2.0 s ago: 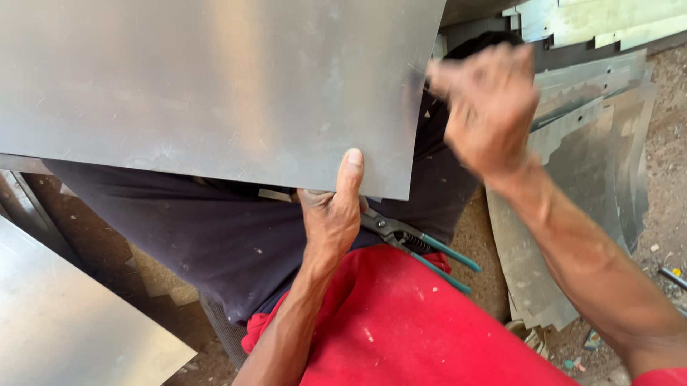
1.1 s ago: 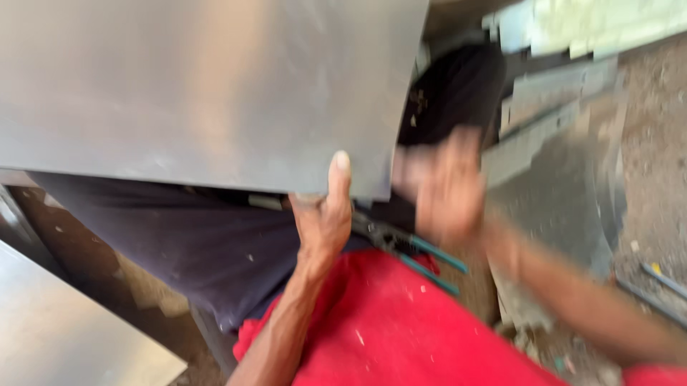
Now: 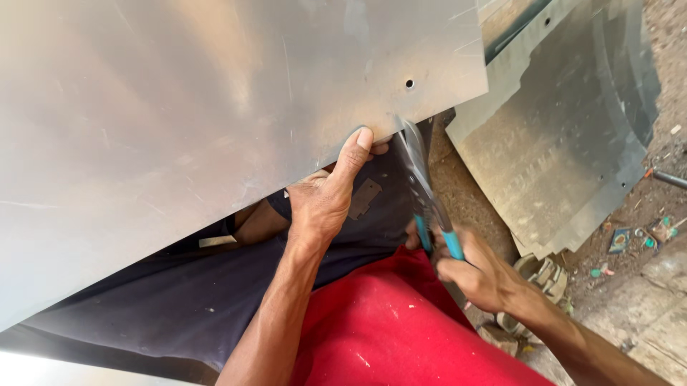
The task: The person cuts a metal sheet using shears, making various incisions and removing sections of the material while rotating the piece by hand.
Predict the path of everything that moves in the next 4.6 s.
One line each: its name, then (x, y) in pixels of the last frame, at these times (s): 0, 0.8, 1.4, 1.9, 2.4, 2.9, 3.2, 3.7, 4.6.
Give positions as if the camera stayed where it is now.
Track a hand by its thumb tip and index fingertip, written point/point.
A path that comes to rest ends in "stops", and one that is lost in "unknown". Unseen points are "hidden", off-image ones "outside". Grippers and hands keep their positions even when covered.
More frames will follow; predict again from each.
large smooth metal sheet: (215, 107) (202, 123) (59, 273) (27, 335) (39, 314) (23, 316) outside outside (3, 278)
teal-handled metal shears: (427, 198) (415, 182) (301, 304) (254, 342) (235, 363) (240, 340) (324, 313) (259, 321) (300, 272)
small rectangular metal strip: hidden hidden hidden hidden (167, 364) (173, 375) outside hidden hidden
left hand: (366, 136)/(368, 132) (365, 136)/(364, 129) (171, 345)/(175, 332) outside/(162, 384) (186, 382)/(195, 375) (182, 384)/(180, 383) outside outside (142, 334)/(142, 318)
right hand: (441, 269)/(416, 240) (429, 252)/(420, 248) (386, 331)/(343, 286) (330, 348)/(324, 327) (311, 357)/(305, 340) (319, 329)/(314, 317) (379, 303)/(372, 297) (355, 314)/(313, 286) (377, 300)/(355, 281)

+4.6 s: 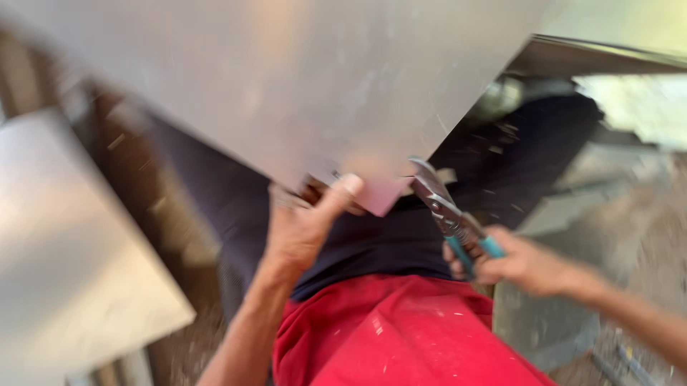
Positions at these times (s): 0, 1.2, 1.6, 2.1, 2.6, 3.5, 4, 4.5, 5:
large smooth metal sheet: (311, 70) (415, 64) (304, 87) (271, 112) (262, 118) (268, 119) (277, 115) (283, 112) (303, 109)
teal-handled metal shears: (451, 217) (465, 223) (447, 244) (451, 185) (453, 168) (439, 196) (420, 226) (433, 190) (396, 217)
left hand: (355, 179)/(350, 170) (491, 169)/(493, 166) (364, 168)/(336, 154) (330, 195)/(331, 180) (316, 198)/(319, 184) (311, 208)/(311, 199) (322, 206)/(320, 200) (311, 215)/(305, 196) (300, 208)/(293, 192)
right hand: (480, 275)/(451, 257) (472, 249)/(465, 244) (479, 272)/(473, 263) (484, 246)/(447, 218) (489, 216)/(480, 207) (475, 250)/(446, 226) (432, 300)/(404, 265) (454, 252)/(437, 231) (426, 271)/(413, 262)

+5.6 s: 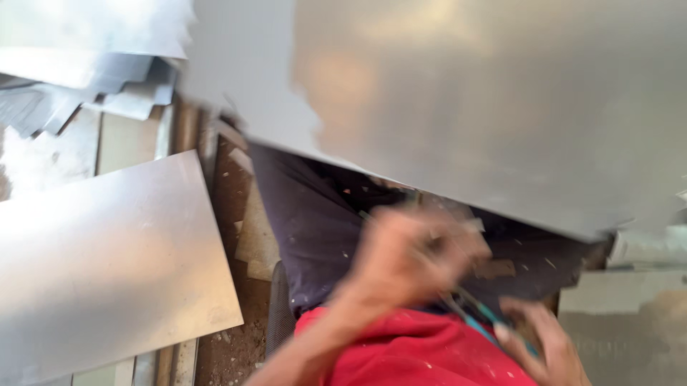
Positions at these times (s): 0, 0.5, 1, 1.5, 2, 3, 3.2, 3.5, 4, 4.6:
large smooth metal sheet: (440, 91) (570, 134) outside outside outside outside stops
large stained metal sheet: hidden outside outside outside outside (425, 85) (416, 101) (429, 110) (416, 122) (399, 100)
teal-handled metal shears: (472, 309) (421, 304) (421, 304) (421, 304) (421, 304) (459, 307) (463, 303) (529, 282) (551, 265) (523, 255)
left hand: (451, 238)/(442, 230) (370, 153)/(368, 162) outside/(676, 225) outside outside (464, 130)/(464, 142) (484, 158)/(485, 168) (569, 161)/(562, 169) (585, 152)/(586, 164) (608, 176)/(598, 174)
right hand: (504, 328)/(507, 304) (559, 226)/(549, 221) outside outside outside (550, 346)/(537, 306) (541, 337)/(533, 311) (576, 317)/(572, 296) (619, 291)/(605, 285) (564, 269)/(549, 255)

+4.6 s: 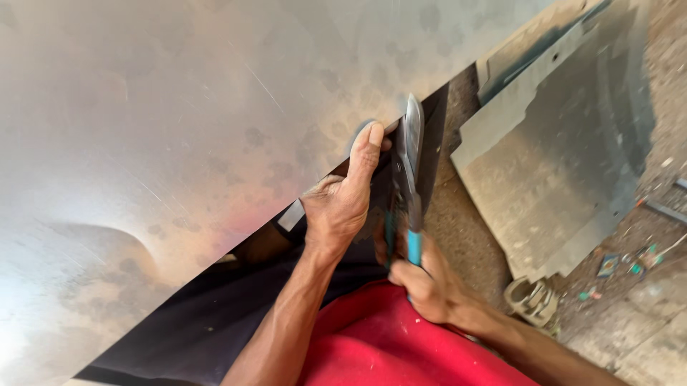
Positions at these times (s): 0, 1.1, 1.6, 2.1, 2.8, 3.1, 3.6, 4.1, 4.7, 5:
large stained metal sheet: (182, 123) (205, 143) (176, 172) (171, 225) (158, 259) (171, 249) (155, 265) (193, 209) (186, 244) (176, 209)
teal-handled metal shears: (408, 188) (451, 179) (435, 203) (377, 220) (392, 229) (387, 239) (402, 202) (417, 249) (380, 291) (380, 291)
left hand: (375, 140)/(376, 126) (349, 257)/(307, 187) (173, 296)/(171, 289) (224, 293)/(237, 272) (306, 240)/(308, 228) (329, 230)/(325, 212) (309, 203)/(314, 195) (231, 285)/(253, 245) outside (217, 350)/(217, 350)
right hand: (399, 273)/(385, 253) (449, 246)/(441, 238) (443, 261)/(428, 258) (426, 279)/(389, 259) (398, 330)/(377, 302) (391, 333)/(379, 317) (450, 242)/(449, 223) (466, 261)/(469, 236) (313, 217)/(342, 229) (324, 179)/(332, 172)

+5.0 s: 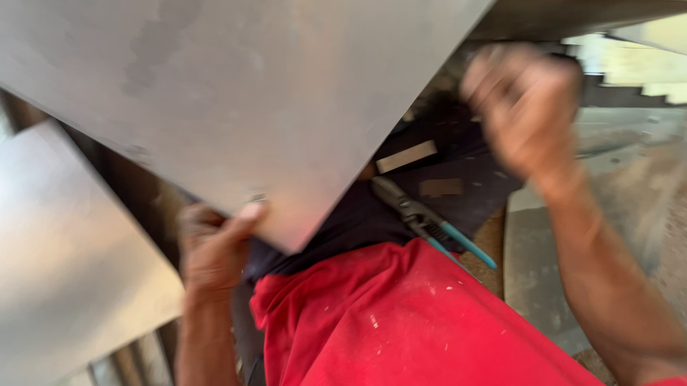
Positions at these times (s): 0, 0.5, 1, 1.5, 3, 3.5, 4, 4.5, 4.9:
large stained metal sheet: (252, 91) (301, 61) (303, 49) (294, 36) (450, 41) (464, 38) (461, 44) (446, 57) (349, 59)
teal-handled metal shears: (427, 223) (427, 223) (427, 223) (427, 223) (513, 219) (517, 213) (498, 200) (488, 204) (448, 232)
small dark metal scribe: hidden (535, 113) (527, 85) (519, 56) hidden hidden hidden hidden hidden
left hand: (254, 213)/(251, 215) (405, 142)/(408, 167) (411, 136)/(404, 140) (408, 141)/(407, 159) (523, 117)/(518, 124) (526, 114)/(521, 121) (519, 125)/(515, 130) (521, 128)/(516, 131) (300, 105)/(294, 107)
right hand: (467, 97)/(466, 101) (512, 98)/(523, 79) (478, 164)/(469, 154) (523, 52)/(522, 39) (512, 285)/(490, 263) (513, 281)/(487, 249) (497, 257)/(477, 230) (483, 263)/(469, 250) (467, 259)/(457, 255)

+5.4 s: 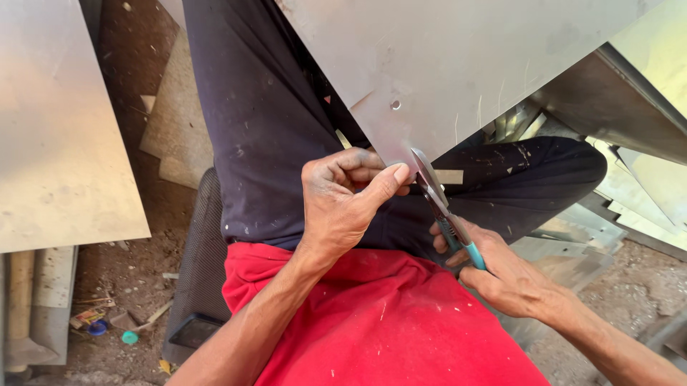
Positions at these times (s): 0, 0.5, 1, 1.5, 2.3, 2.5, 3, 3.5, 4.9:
large stained metal sheet: (451, 54) (446, 56) (464, 48) (493, 58) (443, 27) (424, 22) (421, 28) (495, 14) (424, 22)
teal-handled metal shears: (442, 212) (438, 210) (452, 202) (471, 230) (458, 172) (455, 164) (457, 153) (552, 228) (515, 231)
small rectangular metal strip: hidden hidden (414, 172) (427, 151) hidden hidden hidden hidden hidden
left hand: (398, 168)/(397, 175) (393, 176)/(394, 177) (427, 199)/(428, 196) (390, 148)/(384, 131) (357, 144)/(365, 119) (345, 144)/(354, 121) (320, 114)/(320, 133) (569, 151)/(560, 146) (406, 150)/(402, 138)
right hand: (468, 275)/(434, 224) (458, 261)/(444, 242) (469, 251)/(463, 239) (484, 267)/(484, 261) (501, 229)/(466, 199) (505, 213)/(471, 189) (502, 187)/(494, 178) (511, 274)/(494, 234) (527, 281)/(515, 244)

